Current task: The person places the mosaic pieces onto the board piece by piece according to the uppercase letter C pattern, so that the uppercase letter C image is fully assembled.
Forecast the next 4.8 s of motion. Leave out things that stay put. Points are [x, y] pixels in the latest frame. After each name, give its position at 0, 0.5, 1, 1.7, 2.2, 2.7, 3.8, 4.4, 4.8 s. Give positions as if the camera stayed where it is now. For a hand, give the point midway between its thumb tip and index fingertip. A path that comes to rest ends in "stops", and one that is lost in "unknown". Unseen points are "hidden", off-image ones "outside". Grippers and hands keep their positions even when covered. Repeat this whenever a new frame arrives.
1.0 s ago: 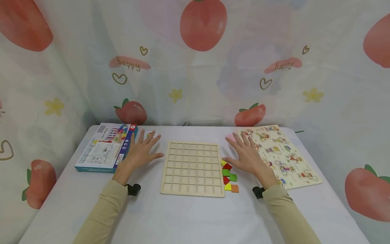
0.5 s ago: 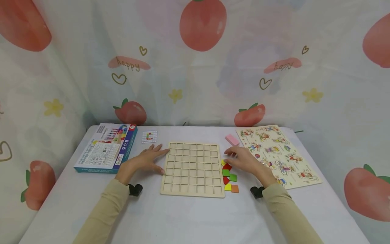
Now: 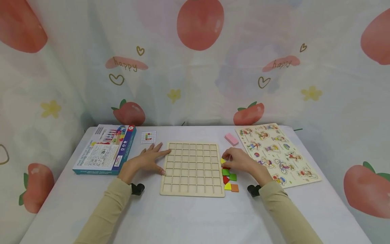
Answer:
yellow mosaic piece: [223, 162] [223, 162] [224, 161] [221, 158] [214, 153] [206, 152] [197, 152] stops
right hand: [229, 161] [229, 162] [231, 162] [229, 158] [220, 152] [211, 149] [203, 149] [210, 151] [222, 155]

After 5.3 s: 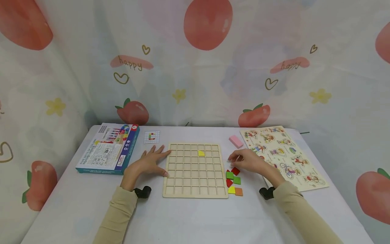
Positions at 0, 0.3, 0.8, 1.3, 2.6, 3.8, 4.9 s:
red square mosaic piece: [235, 171] [235, 171] [235, 172] [236, 170] [218, 157] [199, 150] [193, 152]
right hand: [237, 162] [241, 166] [241, 170] [241, 171] [226, 156] [207, 149] [202, 151]

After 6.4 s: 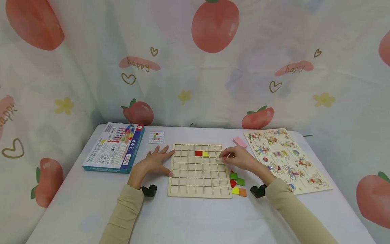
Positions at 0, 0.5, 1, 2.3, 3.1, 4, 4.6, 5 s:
yellow mosaic piece: [236, 190] [236, 190] [236, 190] [234, 187] [219, 167] [198, 154] [192, 154] [191, 153]
right hand: [228, 159] [238, 168] [242, 184] [240, 187] [225, 166] [206, 152] [199, 151] [198, 151]

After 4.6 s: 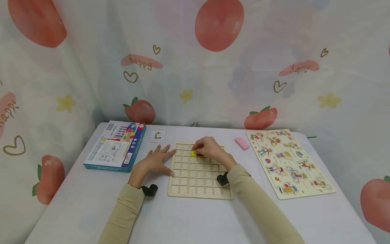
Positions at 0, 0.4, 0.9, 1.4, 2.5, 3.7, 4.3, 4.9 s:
green square mosaic piece: [235, 176] [235, 176] [235, 176] [235, 176] [235, 176] [235, 175] [236, 170] [224, 161]
right hand: [200, 151] [200, 151] [201, 151] [210, 153] [237, 157] [239, 175] [241, 166] [233, 159]

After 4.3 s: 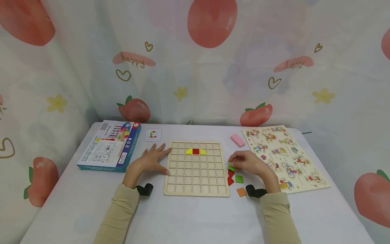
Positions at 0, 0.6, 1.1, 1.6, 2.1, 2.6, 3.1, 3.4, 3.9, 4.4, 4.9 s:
green square mosaic piece: [232, 167] [220, 159] [207, 157] [198, 155] [190, 156] stops
right hand: [236, 163] [228, 157] [216, 156] [207, 154] [199, 156] [197, 157] [201, 157] [208, 157] [223, 160] [235, 166] [242, 173]

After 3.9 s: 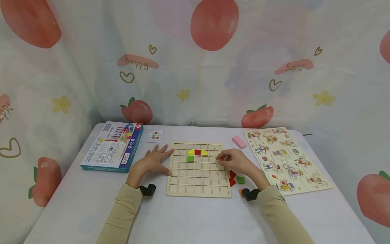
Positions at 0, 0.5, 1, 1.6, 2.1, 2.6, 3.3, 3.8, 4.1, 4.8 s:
green square mosaic piece: [241, 180] [241, 180] [241, 180] [241, 180] [236, 174] [218, 166] [201, 164] [192, 164] stops
right hand: [225, 161] [237, 167] [244, 174] [246, 179] [241, 171] [227, 165] [208, 163] [200, 164] stops

